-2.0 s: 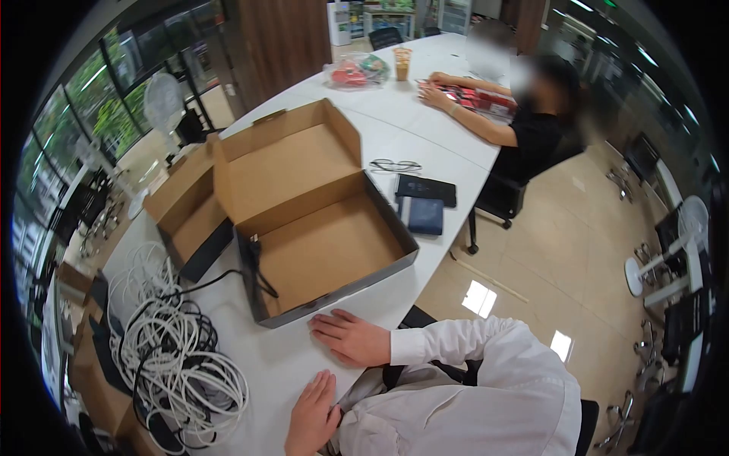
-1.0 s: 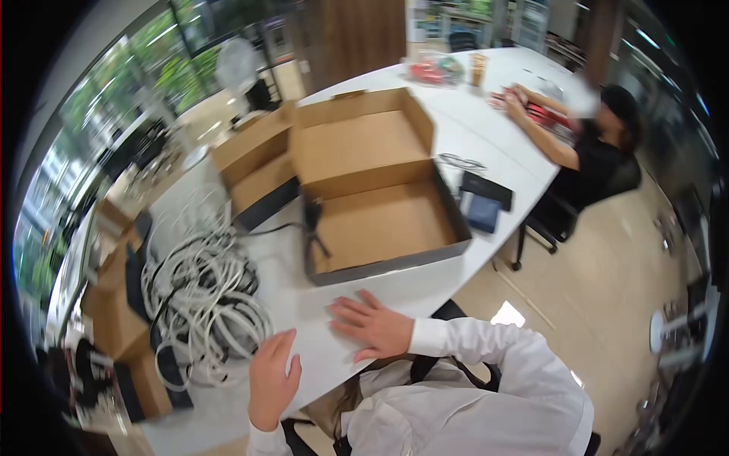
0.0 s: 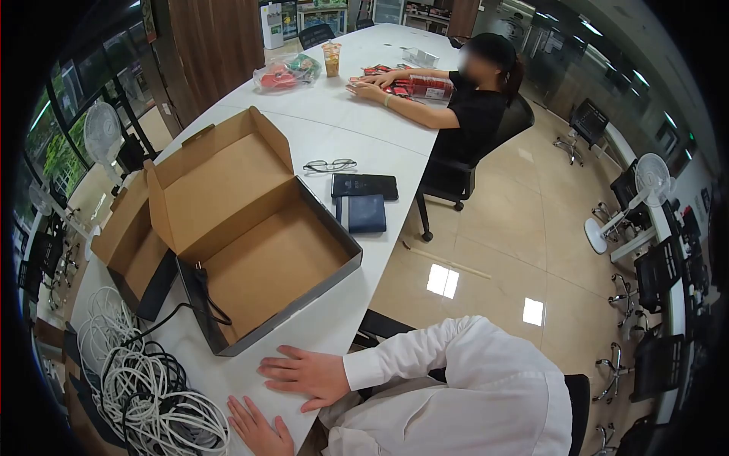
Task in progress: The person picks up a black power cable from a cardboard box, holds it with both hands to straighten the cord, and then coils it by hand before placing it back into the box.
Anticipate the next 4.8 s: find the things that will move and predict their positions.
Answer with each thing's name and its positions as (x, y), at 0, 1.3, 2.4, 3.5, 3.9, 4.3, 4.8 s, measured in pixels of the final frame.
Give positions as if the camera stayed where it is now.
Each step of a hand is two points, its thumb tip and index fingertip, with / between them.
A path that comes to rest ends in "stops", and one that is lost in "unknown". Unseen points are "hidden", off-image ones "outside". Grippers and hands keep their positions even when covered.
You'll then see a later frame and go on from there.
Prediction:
black power cable: (131, 340) (131, 340) (131, 340) (131, 340) (131, 340) (119, 355) (187, 420)
left hand: (278, 418)/(244, 398) (280, 420)/(245, 399) (280, 423)/(247, 404) (146, 454)/(105, 421) (95, 422)/(87, 409) (118, 398)/(113, 386) (240, 419)/(240, 410)
right hand: (306, 412)/(269, 381) (309, 411)/(271, 382) (308, 412)/(272, 384) (313, 394)/(281, 386) (306, 393)/(282, 385) (313, 395)/(280, 386) (289, 405)/(254, 370)

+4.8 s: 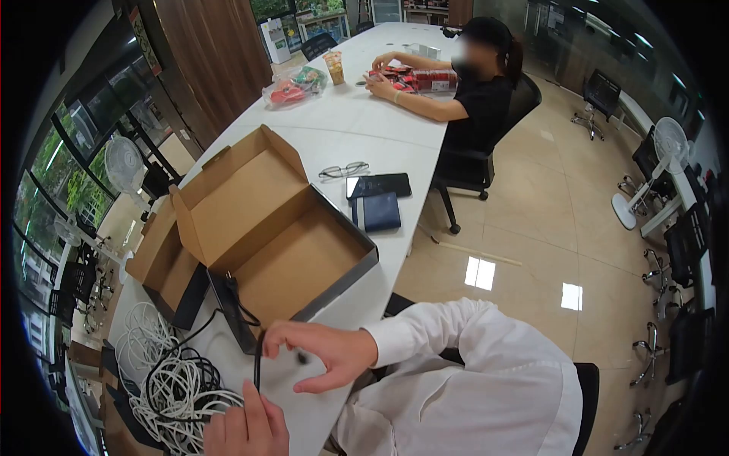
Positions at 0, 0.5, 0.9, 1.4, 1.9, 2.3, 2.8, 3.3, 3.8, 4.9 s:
black power cable: (216, 413) (232, 404) (257, 380) (299, 403) (294, 351) (288, 319) (293, 312) (289, 320) (319, 351) (336, 361)
left hand: (251, 396)/(251, 387) (284, 402)/(281, 380) (290, 401)/(290, 388) (275, 392)/(273, 382) (250, 369)/(239, 336) (229, 348)/(205, 324) (238, 349)/(248, 341) (250, 354)/(249, 330) (249, 384)/(210, 339) (227, 338)/(225, 335)
right hand: (301, 389)/(270, 356) (298, 366)/(285, 336) (316, 340)/(314, 311) (372, 312)/(331, 279) (348, 269)/(341, 306) (323, 360)/(332, 335) (296, 337)/(304, 331) (291, 352)/(257, 327) (283, 314)/(265, 306) (326, 261)/(300, 276)

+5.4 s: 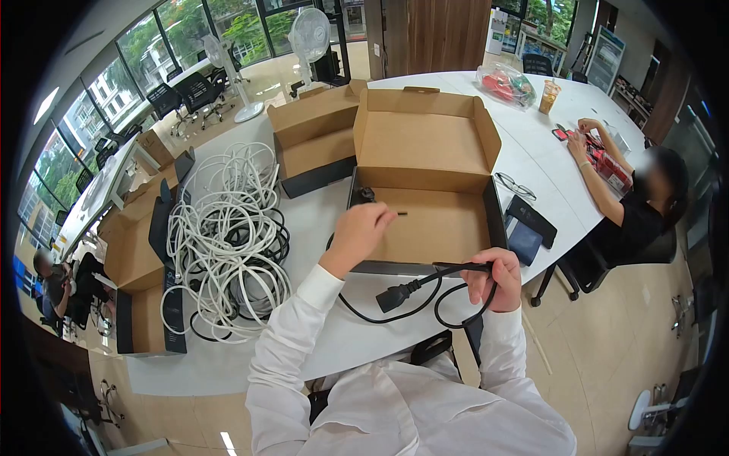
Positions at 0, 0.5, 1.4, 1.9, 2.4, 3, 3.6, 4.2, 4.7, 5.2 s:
black power cable: (393, 318) (348, 335) (342, 321) (379, 322) (453, 275) (401, 343) (314, 345) (345, 358) (340, 330) (413, 266)
left hand: (393, 217)/(386, 218) (247, 168)/(253, 163) (281, 202)/(283, 188) (307, 236)/(296, 208) (437, 299)/(431, 263) (391, 262)/(396, 263) (213, 292)/(224, 271) (288, 309)/(298, 280) (311, 311)/(274, 245) (410, 260)/(386, 190)
right hand: (500, 264)/(474, 260) (492, 261)/(463, 259) (452, 251)/(424, 246) (475, 249)/(446, 241) (518, 271)/(489, 262) (535, 257)/(518, 236) (525, 255)/(512, 240) (548, 258)/(530, 240) (518, 253)/(509, 236) (449, 293)/(446, 262)

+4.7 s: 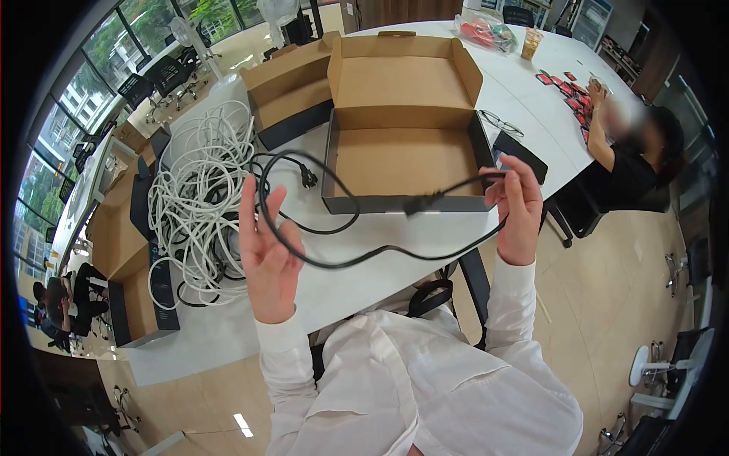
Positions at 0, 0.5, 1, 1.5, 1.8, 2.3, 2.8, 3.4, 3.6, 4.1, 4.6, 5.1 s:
black power cable: (325, 264) (398, 184) (408, 187) (449, 198) (456, 235) (457, 181) (461, 171) (425, 169) (415, 173) (412, 179) (395, 171) (399, 174)
left hand: (290, 244)/(248, 181) (393, 173)/(362, 104) (421, 193)/(393, 172) (423, 231)/(430, 182) (445, 223)/(453, 211) (451, 177)/(443, 173) (469, 170)/(466, 176) (440, 112)/(434, 128) (441, 115)/(439, 121) (404, 120)/(401, 138) (348, 131)/(361, 141) (339, 154)/(354, 164)
right hand: (512, 173)/(499, 156) (442, 215)/(435, 181) (449, 200)/(445, 185) (471, 212)/(464, 200) (470, 230)/(465, 223) (455, 211)/(500, 152) (472, 171)/(461, 158) (491, 126)/(459, 150) (435, 182)/(426, 189) (463, 179)/(448, 170) (426, 199)/(437, 161) (462, 188)/(440, 164)

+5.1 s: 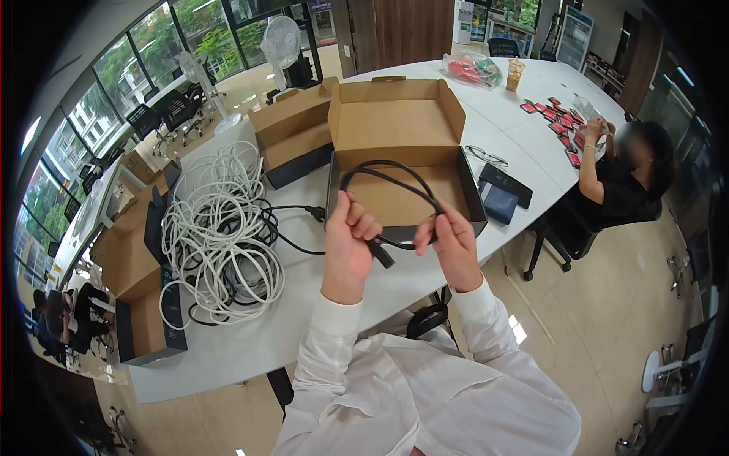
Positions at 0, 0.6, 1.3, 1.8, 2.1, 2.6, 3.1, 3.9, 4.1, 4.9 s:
black power cable: (390, 205) (400, 216) (468, 210) (482, 228) (429, 294) (355, 285) (346, 287) (391, 234) (394, 233) (439, 249)
left hand: (340, 190)/(352, 198) (358, 209)/(365, 221) (402, 233)/(384, 205) (388, 243)/(381, 243) (358, 218)/(364, 227) (357, 243)/(390, 219) (361, 242)/(370, 240) (356, 236)/(366, 229) (329, 220)/(372, 244) (388, 237)/(409, 253)
right hand: (442, 214)/(423, 195) (418, 265)/(424, 204) (529, 195)/(520, 193) (555, 194)/(545, 196) (488, 262)/(465, 271) (370, 264)/(362, 262) (368, 251)/(363, 242) (430, 204)/(424, 187) (426, 209)/(422, 190) (459, 208)/(440, 201)

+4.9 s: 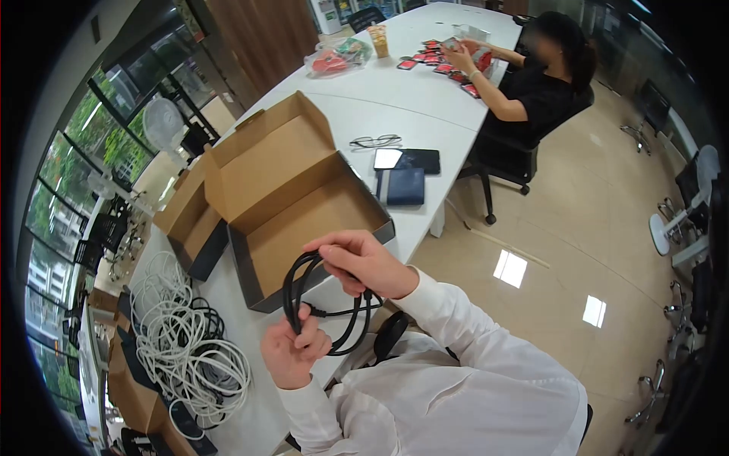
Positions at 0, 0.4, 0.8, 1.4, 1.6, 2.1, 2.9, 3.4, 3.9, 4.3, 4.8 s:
black power cable: (328, 299) (328, 309) (290, 309) (252, 313) (264, 310) (279, 303) (286, 307) (303, 307) (351, 228) (343, 252) (312, 288)
left hand: (276, 310)/(302, 316) (282, 305)/(292, 320) (245, 309)/(259, 328) (206, 337)/(222, 351) (220, 328)/(233, 344) (248, 319)/(268, 332) (238, 315)/(268, 309) (251, 298)/(270, 329) (292, 316)/(332, 310) (298, 299)/(317, 286) (324, 333)/(327, 302)
right hand: (324, 250)/(305, 251) (318, 262)/(313, 265) (328, 271)/(288, 247) (318, 299)/(321, 271) (315, 326)/(308, 282) (307, 305)/(298, 302) (299, 288)/(309, 299) (311, 285)/(329, 293) (370, 197)/(359, 223) (348, 223)/(340, 246) (320, 254)/(324, 274)

